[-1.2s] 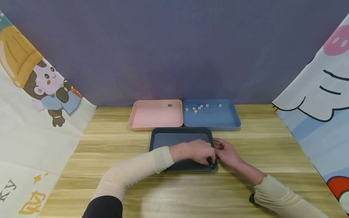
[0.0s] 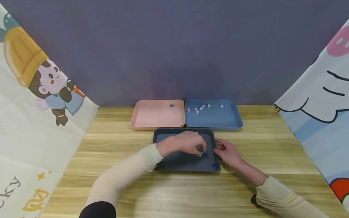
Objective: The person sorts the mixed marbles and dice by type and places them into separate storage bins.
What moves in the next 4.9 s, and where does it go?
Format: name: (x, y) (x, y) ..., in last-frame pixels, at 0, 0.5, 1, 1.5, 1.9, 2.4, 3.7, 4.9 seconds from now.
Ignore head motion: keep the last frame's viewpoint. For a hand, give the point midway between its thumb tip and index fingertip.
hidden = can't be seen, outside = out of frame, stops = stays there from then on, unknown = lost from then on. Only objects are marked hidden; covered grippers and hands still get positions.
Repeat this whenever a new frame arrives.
green glass marble: (201, 154) (188, 134) (183, 120) (182, 117) (176, 112) (168, 106) stops
blue glass marble: (214, 165) (214, 165) (214, 165) (214, 165) (214, 165) (214, 165) (212, 167) (201, 154)
left hand: (205, 156) (191, 136) (186, 122) (185, 117) (184, 117) (196, 128) (213, 170) (204, 157)

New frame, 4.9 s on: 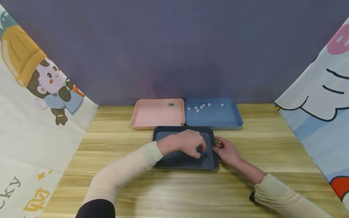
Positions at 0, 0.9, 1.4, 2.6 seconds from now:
blue glass marble: (202, 153) (182, 117) (181, 113) hidden
left hand: (204, 156) (185, 118) (183, 115) (179, 112)

